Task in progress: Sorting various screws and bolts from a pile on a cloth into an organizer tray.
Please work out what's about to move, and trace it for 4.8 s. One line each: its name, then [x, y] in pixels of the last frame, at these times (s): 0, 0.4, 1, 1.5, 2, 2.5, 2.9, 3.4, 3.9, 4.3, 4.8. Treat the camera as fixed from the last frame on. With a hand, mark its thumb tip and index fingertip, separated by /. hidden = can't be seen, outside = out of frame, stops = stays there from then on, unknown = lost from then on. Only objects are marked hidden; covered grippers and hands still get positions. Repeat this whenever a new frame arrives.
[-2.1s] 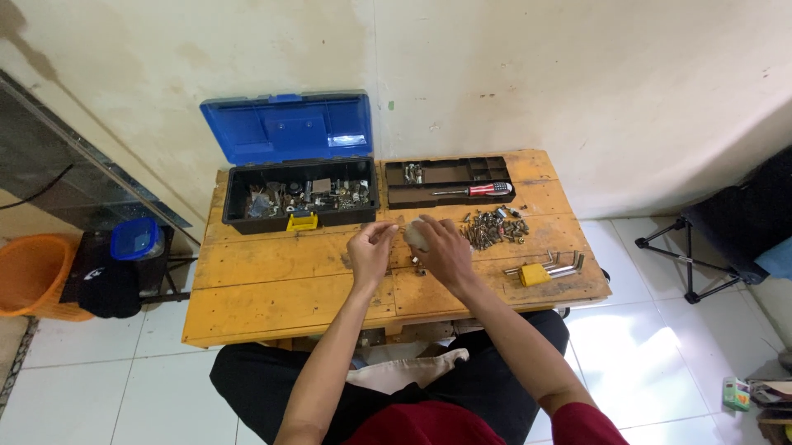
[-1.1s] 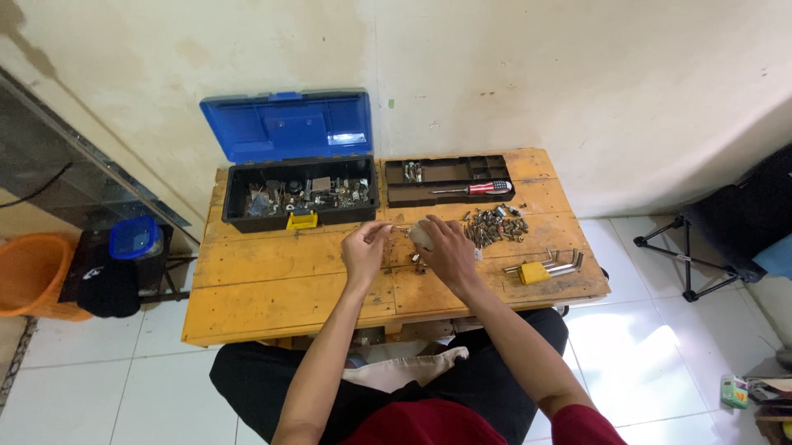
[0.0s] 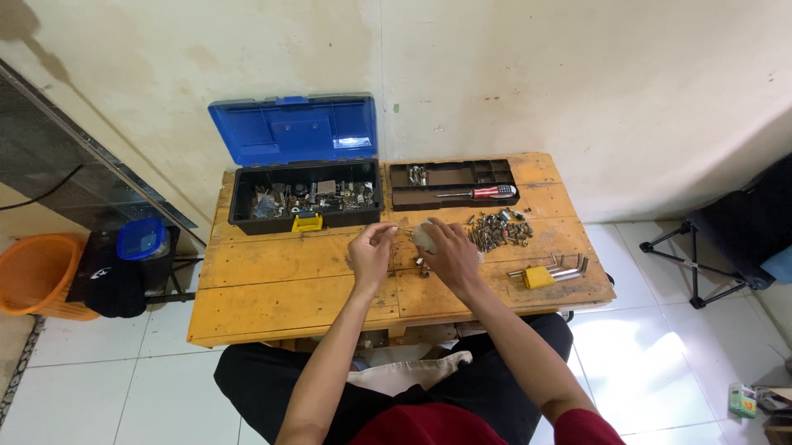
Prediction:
off-white cloth rag: [424, 239] [424, 238] [419, 241] [422, 242] [415, 243] [417, 238] [421, 234] [417, 238] [405, 269] [397, 274] [413, 276]
thin silver screw: [405, 229] [403, 228] [406, 232] [405, 233] [403, 235] [400, 232] [402, 226] [401, 232] [398, 229] [396, 226] [424, 237]
left hand: [396, 228]/[398, 224] [392, 232]/[394, 227] [400, 231]/[403, 226] [398, 232]/[401, 229] [400, 233]/[404, 229] [393, 234]/[395, 230] [391, 227]/[395, 224] [391, 231]/[396, 226] [386, 227]/[385, 224] [386, 225]/[386, 222] [426, 224]/[423, 223]
right hand: [418, 245]/[423, 225] [416, 246]/[424, 226] [413, 251]/[419, 229] [415, 250]/[422, 228] [411, 254]/[414, 230] [413, 247]/[417, 226] [416, 242]/[421, 222] [411, 248]/[416, 225] [401, 280]/[396, 257] [393, 269]/[393, 252] [429, 242]/[429, 238]

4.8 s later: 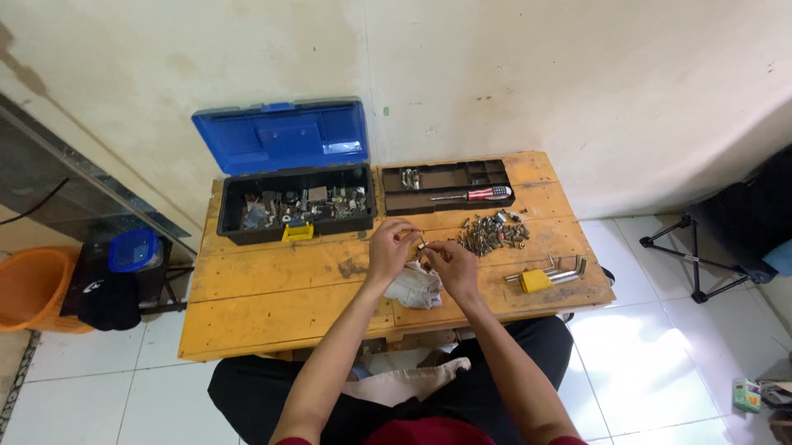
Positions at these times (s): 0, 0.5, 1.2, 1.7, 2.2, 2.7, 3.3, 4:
off-white cloth rag: [415, 287] [415, 287] [415, 287] [415, 287] [415, 287] [415, 287] [415, 287] [391, 284]
thin silver screw: [421, 245] [428, 189] [427, 177] stops
left hand: [422, 232]/[419, 231] [420, 174]/[422, 165] [375, 218]/[382, 208] [361, 218]/[374, 222] [419, 226]/[421, 222] [435, 243]/[432, 242] [433, 237]/[431, 237] [374, 233]/[373, 231]
right hand: [426, 250]/[426, 246] [433, 187]/[432, 186] [425, 178]/[438, 176] [431, 164]/[433, 161] [460, 224]/[458, 222] [462, 255]/[459, 251] [467, 261]/[466, 255] [388, 304]/[387, 266]

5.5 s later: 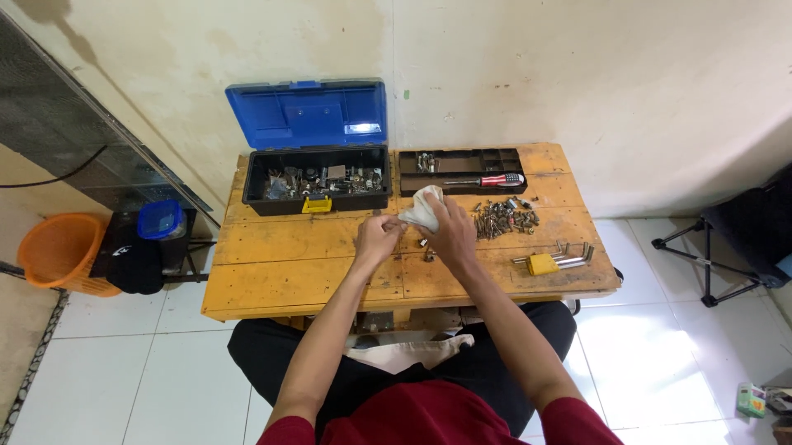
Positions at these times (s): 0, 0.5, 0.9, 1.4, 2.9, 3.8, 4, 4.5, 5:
off-white cloth rag: [423, 208] [428, 208] [432, 207] [436, 209] [438, 210] [435, 209] [435, 209] [456, 208] [435, 210]
left hand: [402, 228]/[405, 225] [402, 225]/[403, 220] [408, 225]/[409, 221] [403, 227]/[405, 223] [407, 220]/[406, 206] [407, 219]/[404, 214] [410, 218]/[406, 216] [395, 218]/[392, 208] [412, 218]/[406, 208]
right hand: [418, 227]/[425, 192] [433, 224]/[423, 197] [439, 221]/[430, 196] [435, 222]/[433, 200] [445, 227]/[440, 202] [443, 229]/[436, 203] [444, 228]/[436, 203] [458, 223]/[457, 199] [429, 224]/[438, 197]

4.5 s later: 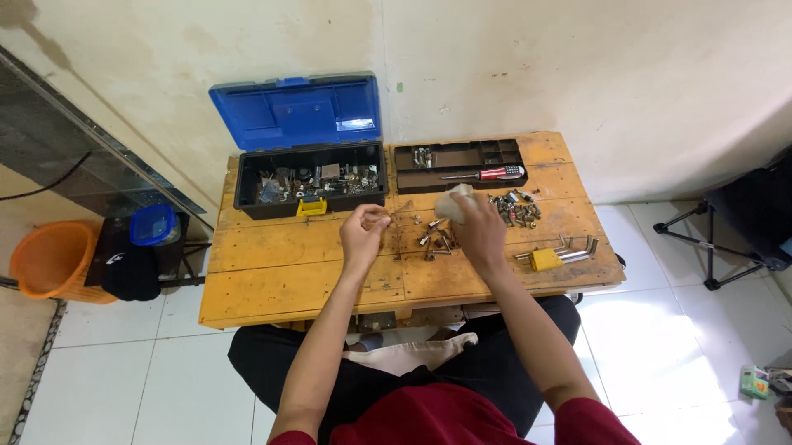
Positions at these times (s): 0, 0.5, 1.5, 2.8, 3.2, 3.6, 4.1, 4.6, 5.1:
off-white cloth rag: [453, 204] [431, 208] [435, 207] [428, 202] [428, 205] [433, 201] [447, 201] [440, 203] [431, 202]
long brownish screw: [396, 213] [408, 217] [410, 221] [404, 218] stops
left hand: [390, 221]/[386, 210] [407, 221]/[401, 210] [404, 230]/[403, 221] [401, 216]/[398, 214] [404, 219]/[398, 216] [408, 222]/[400, 219] [396, 218]/[391, 218] stops
right hand: [455, 221]/[454, 197] [426, 225]/[434, 197] [431, 222]/[429, 200] [428, 215]/[424, 195] [428, 219]/[424, 196] [433, 217]/[430, 195] [444, 216]/[445, 194] [437, 221]/[437, 195] [432, 221]/[429, 197]

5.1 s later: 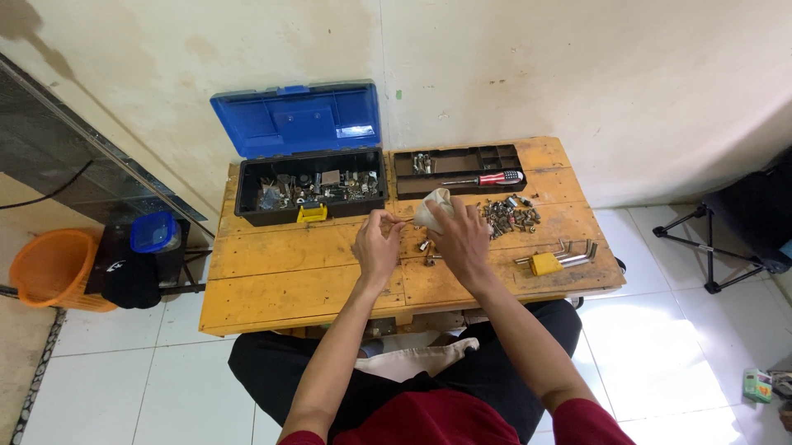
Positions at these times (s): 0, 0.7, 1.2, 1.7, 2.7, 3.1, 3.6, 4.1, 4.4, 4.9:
long brownish screw: [407, 220] [408, 223] [404, 212] [411, 220] hidden hidden [406, 202] [404, 217] stops
left hand: [402, 222]/[394, 224] [408, 225]/[398, 232] [396, 218]/[389, 212] [408, 228]/[410, 218] [409, 223]/[418, 199] [411, 212]/[422, 203] [400, 204]/[409, 197] [407, 219]/[405, 210] [403, 220]/[399, 210] [400, 219]/[399, 209]

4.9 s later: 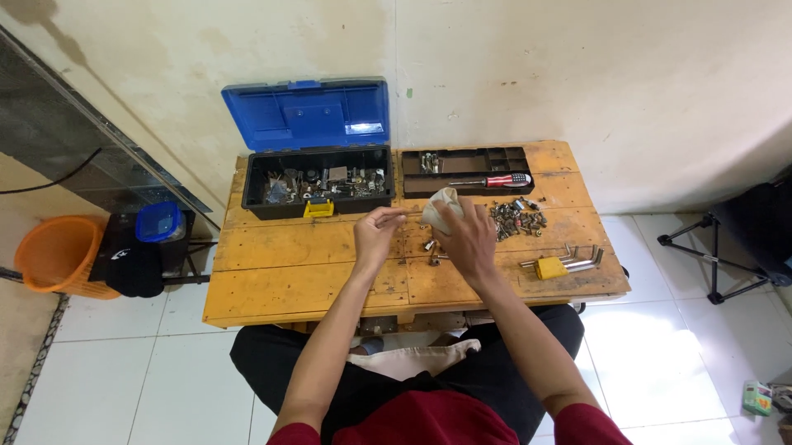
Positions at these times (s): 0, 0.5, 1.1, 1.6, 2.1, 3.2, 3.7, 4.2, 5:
off-white cloth rag: [439, 209] [438, 209] [436, 208] [441, 206] [440, 215] [438, 213] [431, 220] [429, 239] [418, 258]
long brownish screw: [412, 213] [414, 211] [416, 217] [414, 211] [415, 218] [412, 217] [414, 219] [409, 221] [439, 170]
left hand: [408, 219]/[408, 208] [407, 216]/[410, 209] [415, 218]/[410, 213] [406, 217]/[408, 210] [412, 226]/[412, 220] [402, 219]/[409, 211] [407, 220]/[415, 216] [402, 221]/[406, 215] [439, 164]/[440, 160]
right hand: [437, 226]/[436, 205] [434, 227]/[435, 206] [435, 226]/[433, 205] [439, 224]/[440, 202] [435, 232]/[437, 209] [436, 231]/[437, 207] [429, 235]/[430, 215] [431, 252]/[430, 230] [428, 274]/[433, 248]

